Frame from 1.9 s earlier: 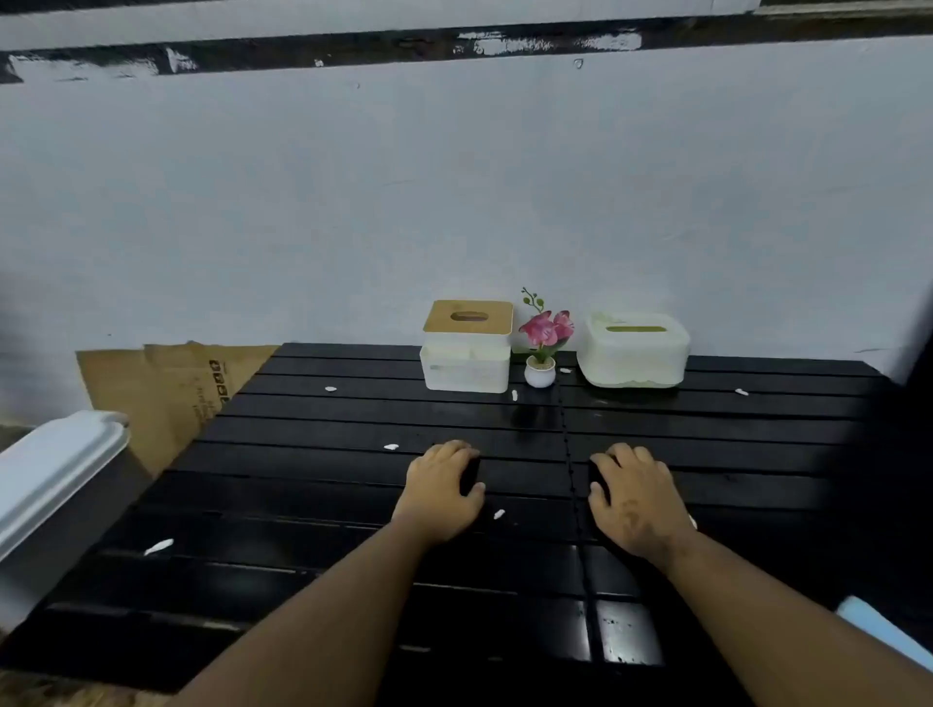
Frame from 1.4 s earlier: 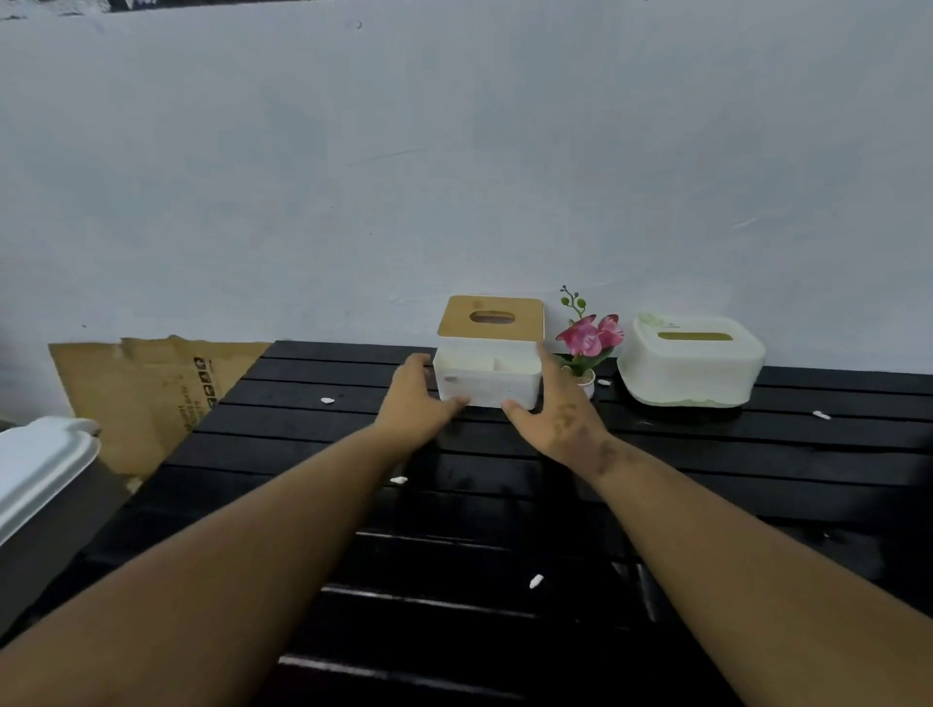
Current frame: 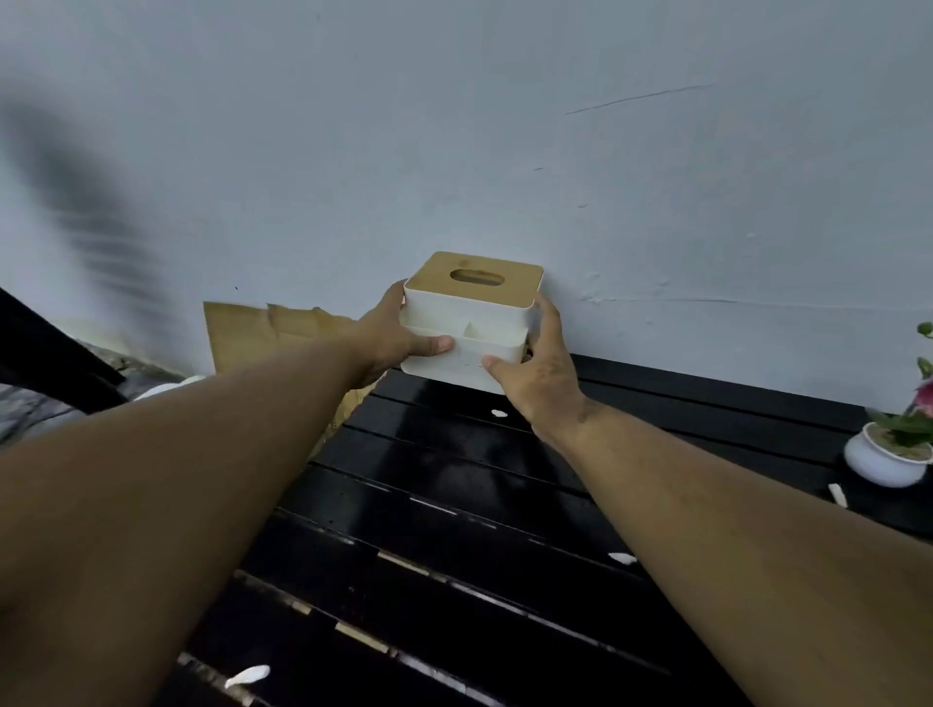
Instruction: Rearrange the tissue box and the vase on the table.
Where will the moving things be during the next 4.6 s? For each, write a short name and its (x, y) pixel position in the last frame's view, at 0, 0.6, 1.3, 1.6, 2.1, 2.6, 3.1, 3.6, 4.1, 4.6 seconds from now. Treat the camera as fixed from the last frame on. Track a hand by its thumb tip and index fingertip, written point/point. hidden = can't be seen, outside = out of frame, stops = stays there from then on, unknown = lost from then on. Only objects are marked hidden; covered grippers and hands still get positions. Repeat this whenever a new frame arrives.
white tissue box with wooden lid: (469, 321) (460, 332) (471, 340) stops
small white vase with pink orchid: (901, 437) (901, 437) (901, 437) (903, 429) (859, 407) (567, 352) stops
left hand: (459, 342)/(421, 290) (448, 354)/(408, 312) (605, 514)/(575, 461) (601, 513)/(577, 465) (575, 484)/(544, 437) (527, 494)/(499, 454) (528, 497)/(504, 460) (920, 499)/(857, 429) outside outside
right hand: (481, 362)/(530, 294) (470, 373)/(514, 309) (853, 504)/(863, 470) (871, 477)/(852, 436) (848, 452)/(826, 421) (563, 394)/(551, 374) (601, 431)/(586, 389) outside outside outside

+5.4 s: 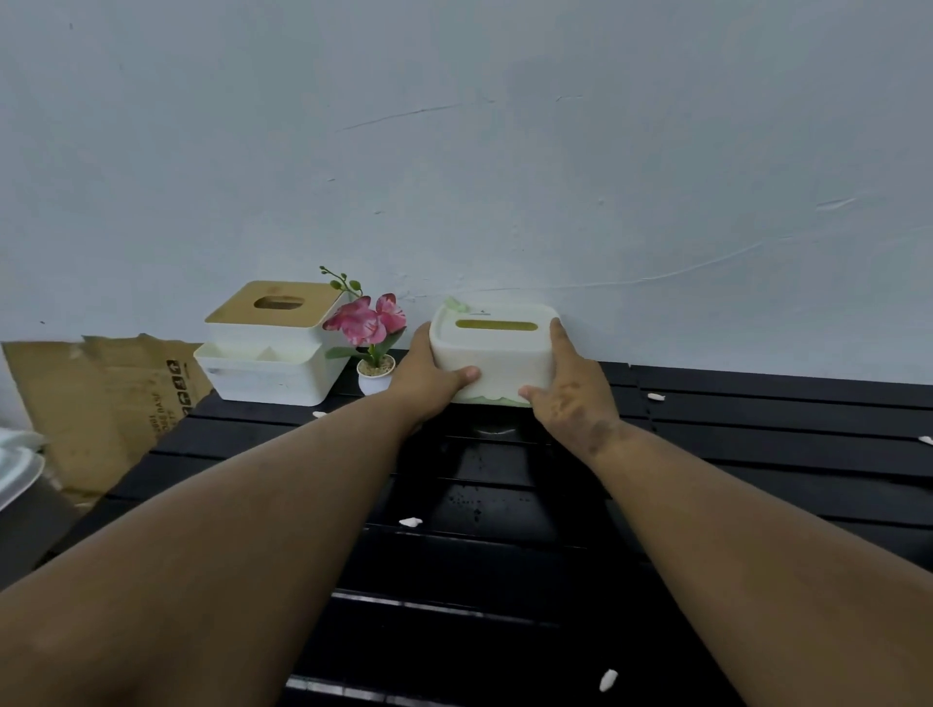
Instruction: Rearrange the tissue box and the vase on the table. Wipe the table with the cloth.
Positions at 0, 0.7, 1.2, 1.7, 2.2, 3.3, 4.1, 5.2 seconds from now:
left hand: (475, 367)/(442, 323) (597, 475)/(556, 444) outside/(877, 634) outside/(875, 648) outside/(874, 651) outside/(868, 645) outside/(865, 647) (916, 682)/(835, 563)
right hand: (520, 386)/(559, 318) (730, 519)/(739, 449) outside outside outside outside outside outside

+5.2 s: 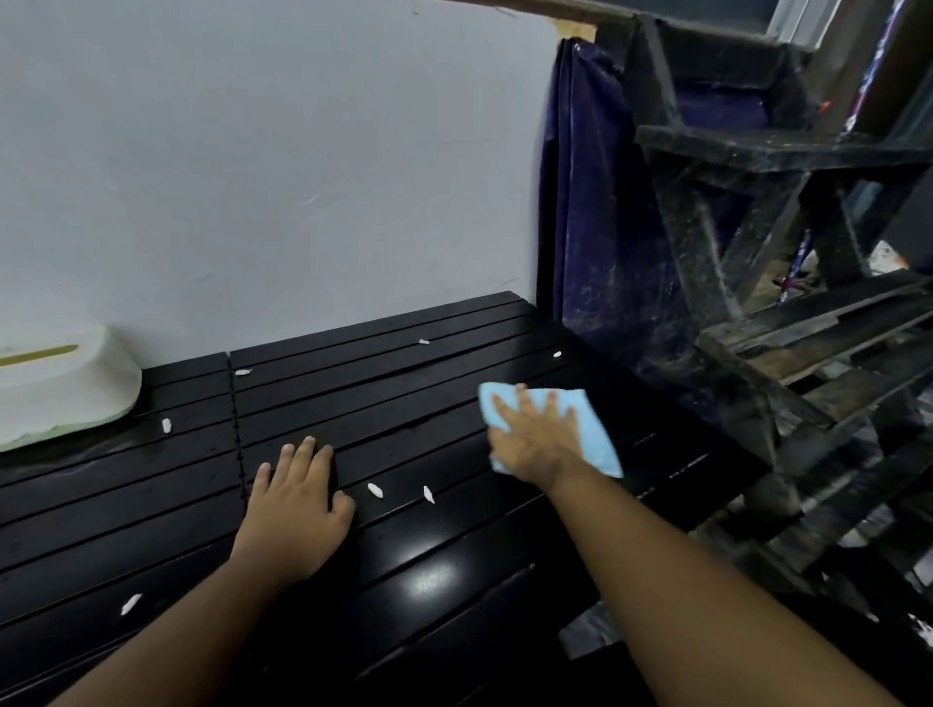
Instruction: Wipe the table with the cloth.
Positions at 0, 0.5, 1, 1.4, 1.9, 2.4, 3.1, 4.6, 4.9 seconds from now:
light blue cloth: (548, 429) (600, 412) (573, 372) (466, 435) (580, 360) (447, 397) (438, 357) (503, 307) (488, 310)
white paper scrap: (557, 354) (557, 354) (476, 398) (392, 445) (392, 456) stops
left hand: (339, 488)/(327, 442) (335, 445)/(316, 424) (336, 441)/(313, 406) (332, 423)/(317, 393) (332, 422)/(318, 390) (327, 407)/(312, 387) (323, 403)/(306, 372) stops
right hand: (492, 441)/(495, 395) (553, 422)/(555, 390) (531, 372)/(537, 346) (434, 456)/(415, 419) (537, 358)/(550, 336) (424, 411)/(405, 382) (402, 366)/(396, 340) (484, 312)/(490, 300) (459, 319)/(460, 306)

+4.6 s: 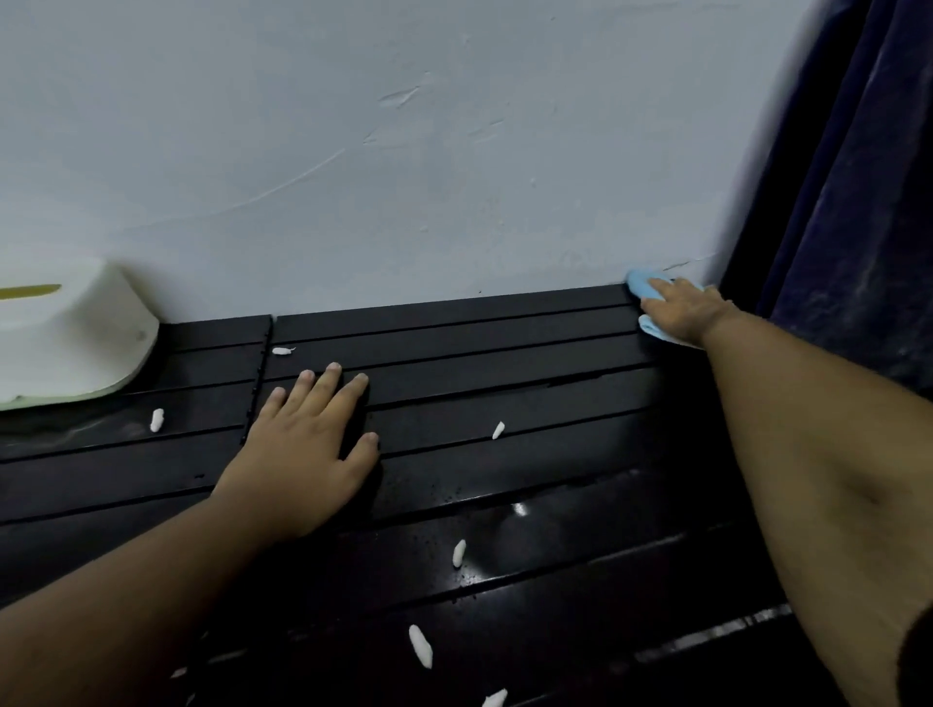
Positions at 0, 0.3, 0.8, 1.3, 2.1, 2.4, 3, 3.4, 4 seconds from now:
light blue cloth: (668, 306) (645, 307) (455, 359) (684, 379) (650, 396) (451, 379) (522, 352) (344, 342) (341, 456)
white paper scrap: (283, 350) (283, 350) (283, 350) (283, 350) (283, 350) (283, 350) (283, 350) (283, 350) (259, 469)
left hand: (369, 434)/(360, 366) (369, 435)/(361, 368) (370, 433)/(348, 377) (286, 508)/(279, 428) (219, 538)/(218, 444) (229, 531)/(218, 443) (70, 534)/(85, 453) (70, 532)/(88, 448) (88, 525)/(75, 455)
right hand: (638, 310)/(646, 291) (598, 315)/(597, 293) (441, 371)/(416, 342) (636, 395)/(629, 374) (595, 398)/(617, 364) (382, 384)/(405, 341) (464, 361)/(488, 337) (283, 352)/(298, 312) (304, 491)/(279, 453)

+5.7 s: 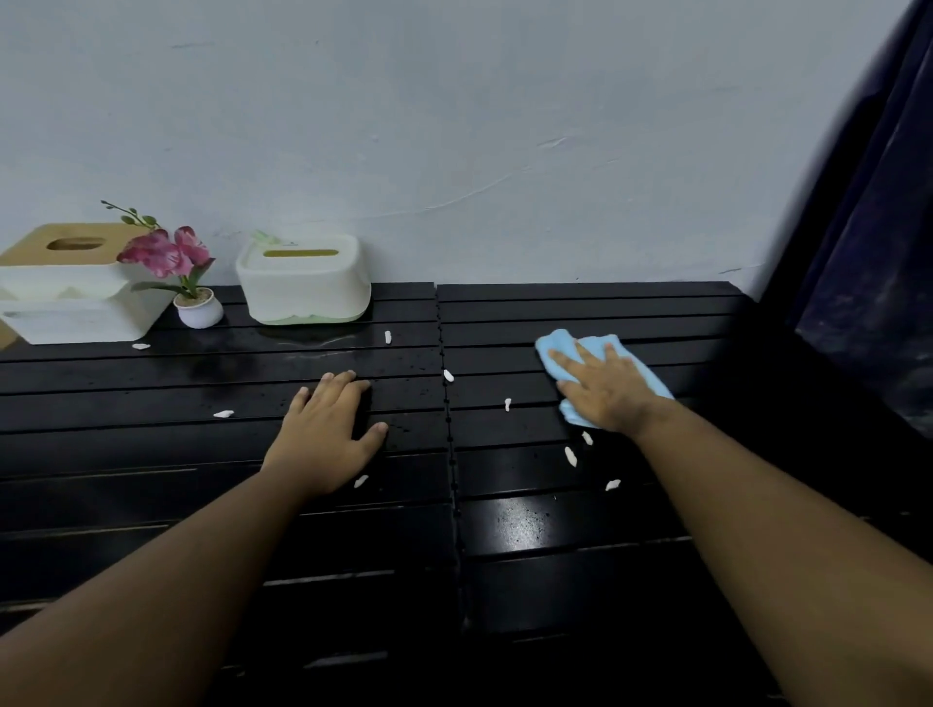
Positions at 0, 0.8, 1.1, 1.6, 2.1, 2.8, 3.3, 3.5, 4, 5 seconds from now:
light blue cloth: (599, 378) (723, 418) (585, 471) (757, 479) (541, 637) (665, 412) (583, 349) (572, 321) (417, 365) (475, 395)
white paper scrap: (507, 404) (507, 404) (507, 404) (507, 404) (507, 404) (507, 404) (507, 404) (507, 404) (507, 404) (464, 429)
white paper scrap: (448, 375) (448, 375) (448, 375) (448, 375) (448, 375) (448, 375) (448, 375) (448, 375) (451, 388) (460, 418)
white paper scrap: (388, 337) (388, 337) (388, 337) (388, 337) (388, 337) (388, 337) (388, 337) (388, 337) (369, 382) (356, 407)
left hand: (383, 421)/(365, 380) (382, 420)/(365, 378) (381, 420)/(365, 380) (381, 421)/(365, 381) (382, 421)/(365, 382) (383, 421)/(366, 381) (383, 420)/(365, 378) (382, 419)/(366, 376) (344, 401)/(333, 368) (306, 413)/(290, 385)
right hand: (561, 377)/(559, 346) (699, 424)/(683, 380) (522, 502)/(523, 446) (717, 490)/(725, 464) (462, 681)/(452, 576) (605, 409)/(627, 374) (550, 359)/(550, 329) (532, 321)/(545, 313) (399, 373)/(373, 360) (461, 406)/(437, 381)

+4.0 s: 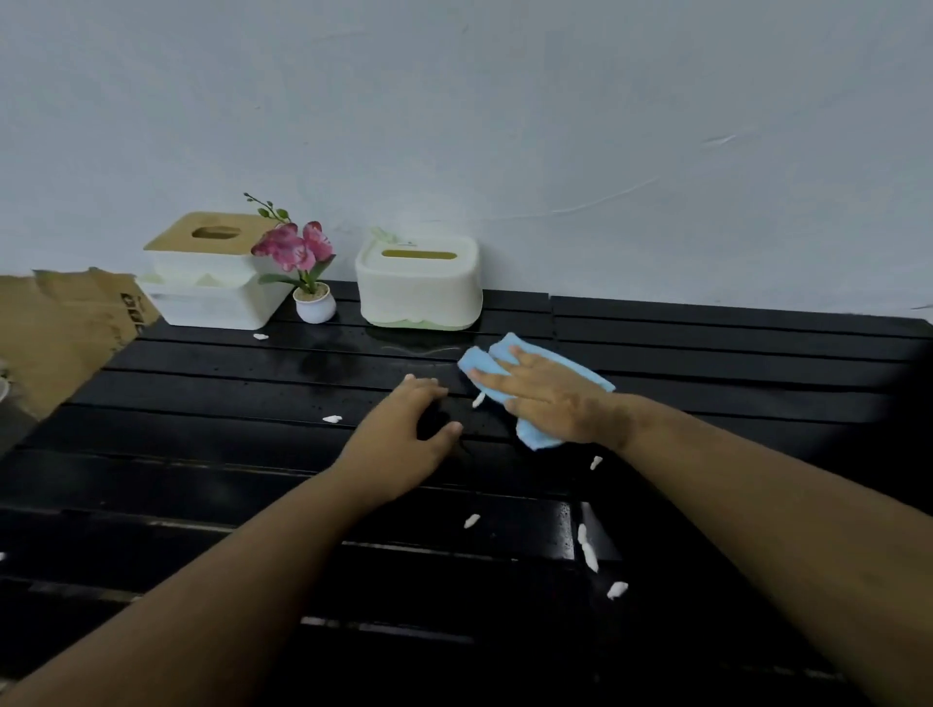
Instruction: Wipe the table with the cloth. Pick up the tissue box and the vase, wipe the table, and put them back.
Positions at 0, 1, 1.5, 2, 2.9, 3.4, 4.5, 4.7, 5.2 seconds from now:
rounded white tissue box with green trim: (420, 280) (420, 280) (420, 280) (420, 280) (420, 280) (420, 280) (406, 228) (405, 203) (384, 198)
light blue cloth: (532, 386) (605, 435) (625, 388) (507, 403) (494, 434) (521, 378) (511, 322) (409, 380) (451, 333)
white paper scrap: (596, 462) (590, 472) (602, 553) (602, 553) (602, 553) (602, 553) hidden hidden hidden
white paper scrap: (571, 422) (581, 457) (586, 548) (586, 548) (586, 548) (586, 548) hidden hidden hidden
white paper scrap: (478, 399) (467, 428) (467, 428) (467, 428) (484, 480) (486, 544) hidden hidden hidden
left hand: (457, 422)/(446, 382) (417, 430)/(398, 394) (416, 429)/(401, 391) (406, 425)/(398, 386) (342, 423)/(327, 377) (349, 404)/(332, 362) (359, 231)/(388, 224) (361, 212)/(387, 193) (333, 205)/(360, 186)
right hand: (512, 394)/(483, 375) (589, 446)/(558, 410) (614, 400)/(599, 377) (488, 417)/(467, 403) (472, 452)/(434, 421) (494, 387)/(478, 351) (476, 347)/(487, 324) (385, 400)/(367, 371) (438, 342)/(429, 327)

